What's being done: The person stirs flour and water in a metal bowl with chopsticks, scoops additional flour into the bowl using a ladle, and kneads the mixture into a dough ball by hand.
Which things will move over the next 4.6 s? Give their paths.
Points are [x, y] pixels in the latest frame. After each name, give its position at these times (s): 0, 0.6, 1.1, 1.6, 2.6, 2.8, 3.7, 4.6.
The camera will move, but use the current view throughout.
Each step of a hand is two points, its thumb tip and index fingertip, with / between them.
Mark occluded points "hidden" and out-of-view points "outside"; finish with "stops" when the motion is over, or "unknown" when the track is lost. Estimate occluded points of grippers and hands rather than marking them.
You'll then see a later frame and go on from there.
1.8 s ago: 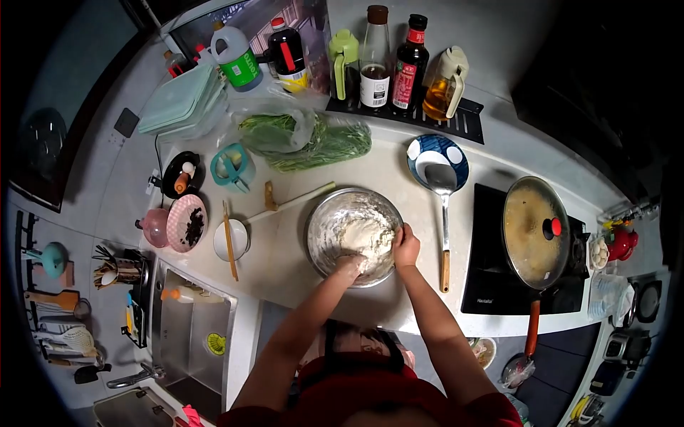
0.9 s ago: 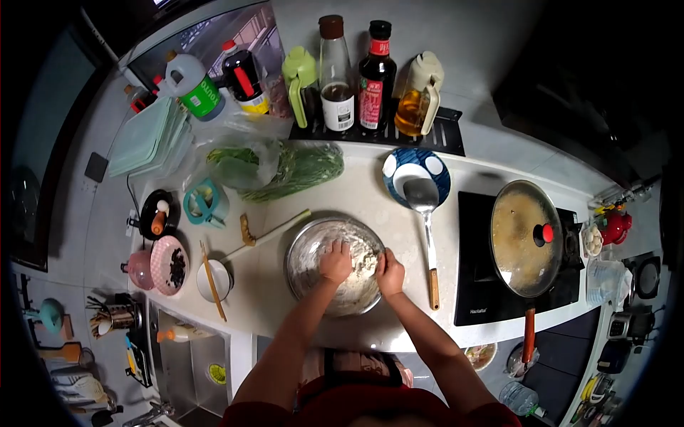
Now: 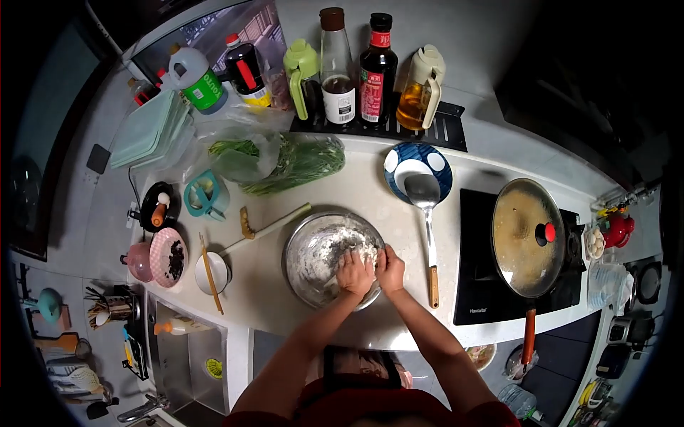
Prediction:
lump of white dough: [353, 262] [351, 267] [341, 280] [350, 261] [345, 257] [348, 257] [341, 255] [343, 262]
left hand: [368, 258]/[357, 254] [365, 234]/[363, 233] [361, 292]/[360, 287] [374, 247]/[372, 244] [368, 253]/[367, 244] [370, 244]/[365, 240] [361, 243]/[357, 240] [359, 252]/[353, 247]

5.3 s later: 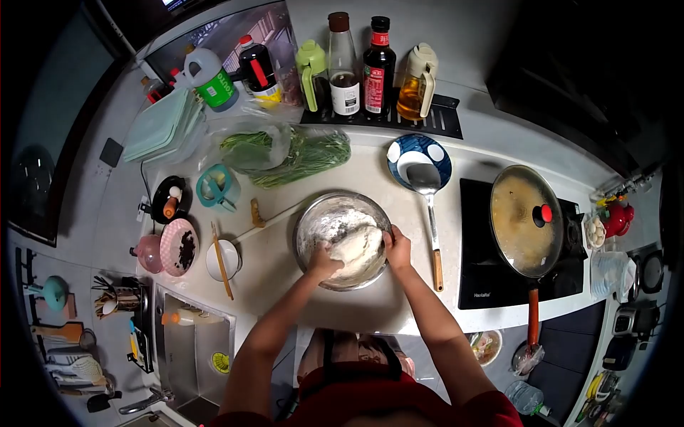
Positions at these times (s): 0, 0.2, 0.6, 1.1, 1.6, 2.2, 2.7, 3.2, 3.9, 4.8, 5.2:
lump of white dough: [356, 249] [355, 248] [357, 241] [358, 235] [356, 255] [350, 256] [351, 256] [338, 255] [344, 243] stops
left hand: [342, 263]/[324, 245] [344, 252]/[332, 232] [363, 250]/[360, 245] [363, 220]/[342, 222] [374, 249]/[374, 246] [325, 247]/[323, 245] [335, 270]/[329, 265] [330, 226]/[331, 227] [349, 222]/[349, 221] [310, 216]/[337, 225] [326, 229]/[342, 248]
right hand: [385, 233]/[390, 226] [385, 233]/[390, 227] [386, 233]/[391, 227] [386, 233]/[391, 227] [387, 232]/[392, 226] [387, 233]/[392, 227] [386, 234]/[392, 226] [354, 237]/[355, 246] [359, 211]/[359, 215] [334, 220]/[338, 213] [343, 222]/[330, 227]

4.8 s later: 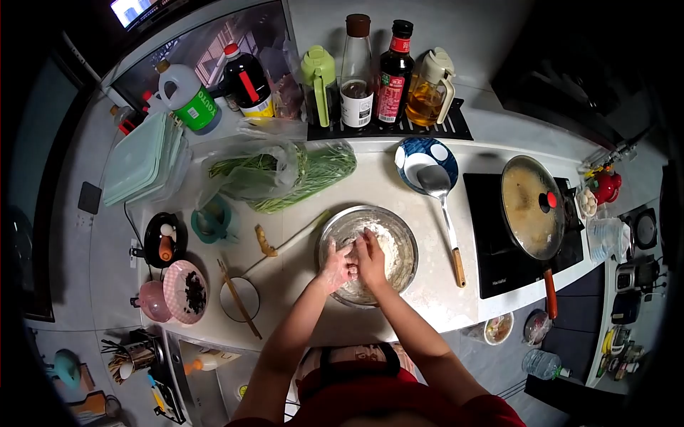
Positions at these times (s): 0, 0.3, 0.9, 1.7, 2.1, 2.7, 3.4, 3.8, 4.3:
metal mixing bowl: [368, 255] [368, 255] [366, 257] [367, 255] [366, 257] [367, 256] [366, 255] [367, 253] [361, 229]
lump of white dough: [376, 256] [376, 256] [363, 266] [348, 256] [355, 270] [355, 255] [362, 280] [353, 258] [354, 240]
left hand: [329, 238]/[361, 243] [354, 251]/[369, 265] [331, 261]/[330, 247] [320, 259]/[313, 245] [321, 260]/[312, 247] [322, 259]/[314, 247] [322, 260]/[312, 247] [322, 257]/[313, 245] [322, 249]/[304, 235]
right hand: [360, 240]/[361, 232] [363, 238]/[351, 246] [368, 230]/[373, 233] [335, 231]/[340, 231] [347, 243]/[354, 247] [333, 245]/[337, 240] [347, 273]/[351, 259] [341, 249]/[344, 246] [332, 237]/[345, 221]

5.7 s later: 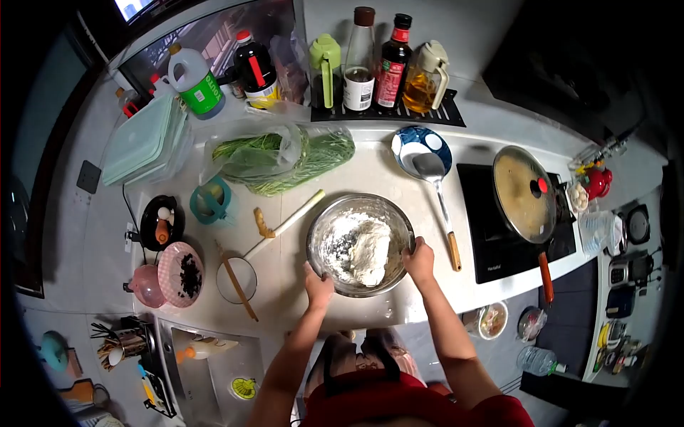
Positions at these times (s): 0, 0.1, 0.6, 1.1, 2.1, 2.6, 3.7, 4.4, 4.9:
metal mixing bowl: [360, 244] [361, 255] [364, 267] [365, 267] [365, 267] [367, 266] stops
lump of white dough: [370, 252] [370, 252] [380, 277] [380, 265] [383, 270] [380, 259] [378, 266] [377, 267] [374, 274]
left hand: [325, 272]/[307, 260] [328, 283]/[308, 271] [391, 269]/[387, 249] [376, 238]/[366, 233] [385, 249]/[380, 247] [377, 230]/[375, 231] [374, 230]/[370, 240] [374, 243]/[370, 243] [379, 239]/[372, 247]

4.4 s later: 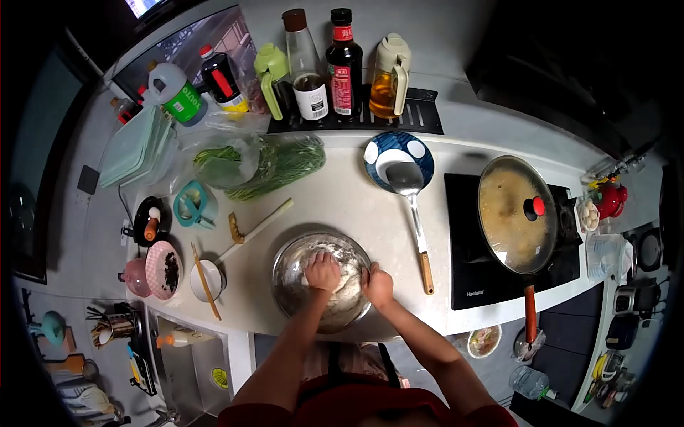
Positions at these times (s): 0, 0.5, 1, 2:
lump of white dough: [335, 283] [335, 289] [330, 292] [325, 298]
left hand: [333, 259]/[331, 258] [342, 254]/[336, 261] [350, 282]/[346, 278] [352, 296]/[351, 288]

